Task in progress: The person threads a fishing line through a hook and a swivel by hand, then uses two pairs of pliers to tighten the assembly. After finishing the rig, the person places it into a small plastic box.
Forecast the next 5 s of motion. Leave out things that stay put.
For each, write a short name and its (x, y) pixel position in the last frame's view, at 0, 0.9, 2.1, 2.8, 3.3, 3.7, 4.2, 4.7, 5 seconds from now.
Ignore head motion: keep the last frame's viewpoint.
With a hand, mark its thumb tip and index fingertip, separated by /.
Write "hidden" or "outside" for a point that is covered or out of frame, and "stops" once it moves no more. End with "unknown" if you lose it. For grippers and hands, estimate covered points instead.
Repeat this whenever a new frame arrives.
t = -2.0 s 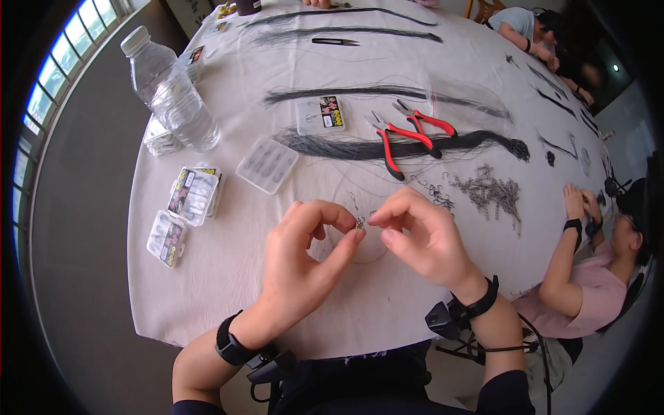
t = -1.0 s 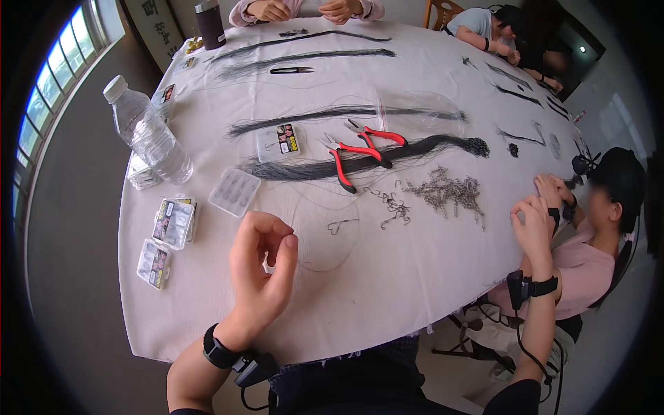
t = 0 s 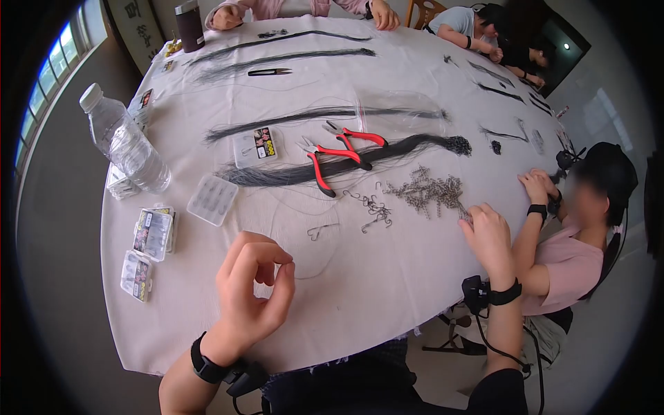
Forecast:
thin fishing line with hook and swivel: (319, 230) (317, 232) (297, 261) (311, 229) (305, 251) (306, 245) (312, 252) stops
small metal coil spring: (466, 217) (447, 228) (297, 262) (291, 237) (298, 241) (302, 247) (308, 254) stops
tangled clump of metal springs: hidden (405, 257) (336, 287) stops
left hand: (282, 265)/(282, 262) (287, 268)/(287, 265) (302, 269)/(302, 252) (283, 248)/(285, 238) (290, 252)/(292, 242) (294, 257)/(295, 247) (297, 260)/(296, 249) (299, 263)/(301, 251) (303, 263)/(301, 254)
right hand: (468, 222)/(474, 219) (455, 224)/(465, 220) (311, 260)/(313, 250) (328, 233)/(327, 223) (328, 250)/(313, 250) (321, 245)/(311, 237) (316, 255)/(317, 226) (317, 253)/(314, 249) (313, 252)/(309, 248)

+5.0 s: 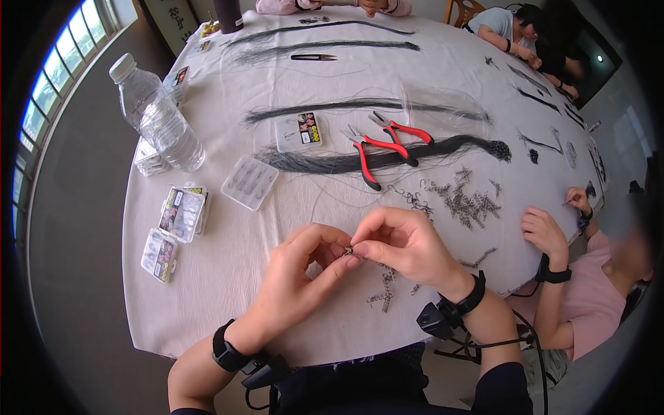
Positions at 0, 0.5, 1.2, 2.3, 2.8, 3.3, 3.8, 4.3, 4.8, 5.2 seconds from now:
thin fishing line with hook and swivel: (351, 249) (354, 253) (348, 248) (349, 249) (348, 251) (344, 252) (346, 249) (349, 245) (347, 250) (330, 248)
small metal coil spring: (348, 250) hidden hidden hidden hidden hidden hidden hidden (299, 213) (299, 213)
left hand: (345, 257)/(344, 248) (345, 258)/(344, 253) (343, 255)/(341, 251) (345, 254)/(344, 250) (344, 257)/(342, 256) (333, 247)/(338, 248) (336, 246)/(339, 245) (322, 231)/(321, 222) (330, 253)/(336, 241) (293, 218)/(296, 200)
right hand: (358, 247)/(354, 242) (359, 245)/(353, 240) (358, 248)/(356, 243) (353, 251)/(353, 248) (354, 252)/(361, 247) (357, 252)/(347, 252) (350, 260)/(357, 246) (359, 251)/(367, 248) (360, 252)/(362, 241) (391, 150)/(394, 142)

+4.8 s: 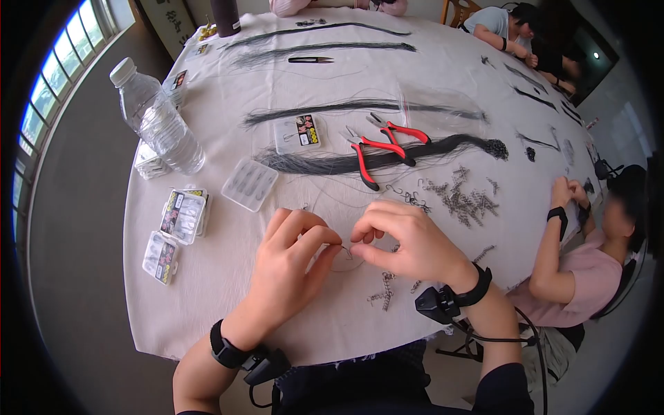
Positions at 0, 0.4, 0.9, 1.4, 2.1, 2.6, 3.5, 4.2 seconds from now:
red-handled long-nose pliers: (370, 153) (370, 152) (281, 213) (262, 212) (331, 242) (330, 241) (331, 240) (314, 232)
thin fishing line with hook and swivel: (347, 249) (330, 247) (327, 242) (323, 238) (356, 204) (352, 197) (344, 200) (326, 192)
left hand: (330, 253)/(335, 240) (293, 218)/(296, 200) (269, 205)/(315, 181) (241, 200)/(289, 208) (347, 262)/(340, 258) (349, 260)/(336, 263) (330, 243)/(333, 267) (313, 234)/(325, 260)
right hand: (360, 251)/(362, 240) (389, 151)/(392, 143) (313, 214)/(315, 199) (333, 232)/(334, 228) (369, 200)/(374, 196) (369, 198)/(374, 194) (361, 204)/(369, 199) (392, 144)/(406, 126)

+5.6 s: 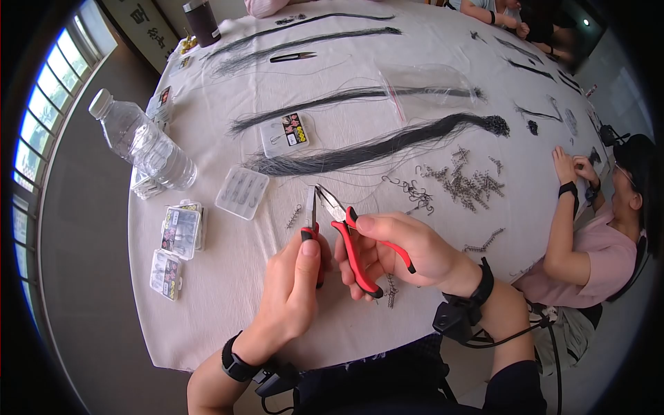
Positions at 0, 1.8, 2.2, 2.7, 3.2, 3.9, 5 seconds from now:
red-handled long-nose pliers: (311, 236) hidden (298, 239) (303, 231) (308, 237) (301, 236) (372, 91)
red-handled short-jaw pliers: (355, 232) (328, 229) (329, 228) (344, 225) (366, 225) (329, 230) (379, 78)
thin fishing line with hook and swivel: (316, 187) (302, 192) (304, 191) (314, 183) (314, 181) hidden (324, 225)
right hand: (361, 217)/(340, 260) (326, 251)/(331, 255) (328, 251)/(329, 252) (342, 236)/(339, 249) (367, 229)/(342, 241) (313, 258)/(318, 215) (371, 85)/(381, 73)

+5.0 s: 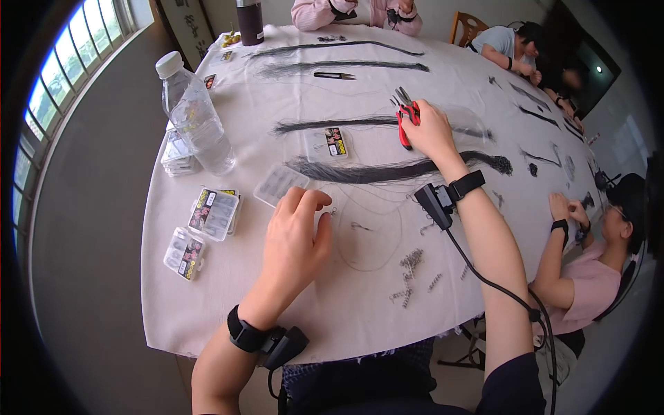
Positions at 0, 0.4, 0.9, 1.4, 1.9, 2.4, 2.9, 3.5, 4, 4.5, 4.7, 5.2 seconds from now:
red-handled long-nose pliers: (405, 120) (409, 125) (415, 130) stops
red-handled short-jaw pliers: (413, 111) (418, 122) (430, 127) stops
thin fishing line with hook and swivel: (359, 226) (359, 226) (359, 226) (395, 233) (376, 239) (376, 241) (376, 241) (375, 244) stops
small metal coil spring: (332, 213) (331, 216) (344, 214) (359, 220) (371, 232) (373, 236) (374, 238) (375, 241) hidden hidden hidden hidden
left hand: (325, 219)/(324, 204) (326, 225)/(328, 216) (339, 221)/(339, 214) (357, 234)/(355, 220) (367, 244)/(368, 230) (366, 247)/(375, 232) (366, 247)/(374, 234) (369, 250)/(373, 241) (375, 255)/(375, 249) (371, 251)/(369, 248) (369, 251)/(368, 248) (368, 244)/(366, 242)
right hand: (405, 115)/(415, 107) (411, 126)/(422, 117) (391, 233)/(385, 218) (395, 230)/(404, 225) (382, 238)/(394, 217) (382, 244)/(386, 224) (382, 245)/(379, 233) (383, 246)/(383, 239) (385, 249)/(383, 243) (385, 246)/(379, 238) (383, 245)/(382, 241) (383, 243)/(385, 237)

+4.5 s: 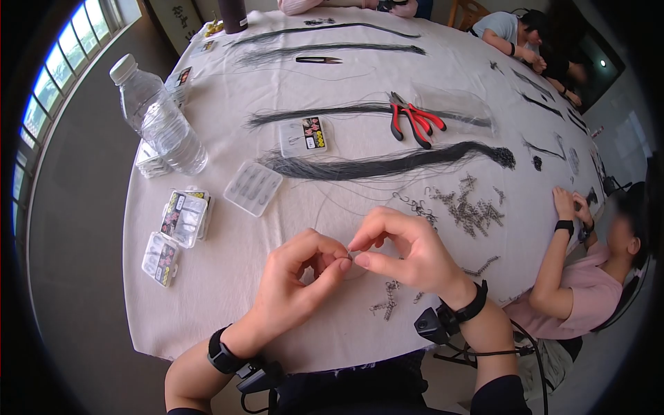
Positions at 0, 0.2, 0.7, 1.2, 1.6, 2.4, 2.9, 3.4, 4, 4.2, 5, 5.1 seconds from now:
thin fishing line with hook and swivel: (352, 256) (349, 257) (347, 257) (346, 254) (348, 256) (334, 249) (338, 245) (347, 252) stops
small metal coil spring: hidden hidden hidden hidden hidden hidden hidden hidden (342, 250) (343, 252) (322, 270) (323, 269)
left hand: (345, 264)/(343, 260) (344, 263)/(342, 260) (340, 256)/(339, 254) (340, 259)/(339, 256) (340, 256)/(338, 255) (324, 245)/(325, 245) (322, 246)/(323, 245) (332, 255)/(330, 251) (337, 258)/(338, 252) (337, 257)/(338, 251) (338, 262)/(337, 257) (335, 264)/(336, 258)
right hand: (361, 259)/(354, 250) (358, 257)/(357, 253) (358, 255)/(361, 249) (352, 256)/(356, 254) (356, 253)/(355, 250) (336, 260)/(349, 249) (347, 254)/(351, 247) (353, 259)/(361, 251) (351, 263)/(361, 259) (349, 262)/(362, 260) (352, 260)/(359, 249) (351, 261)/(359, 253)

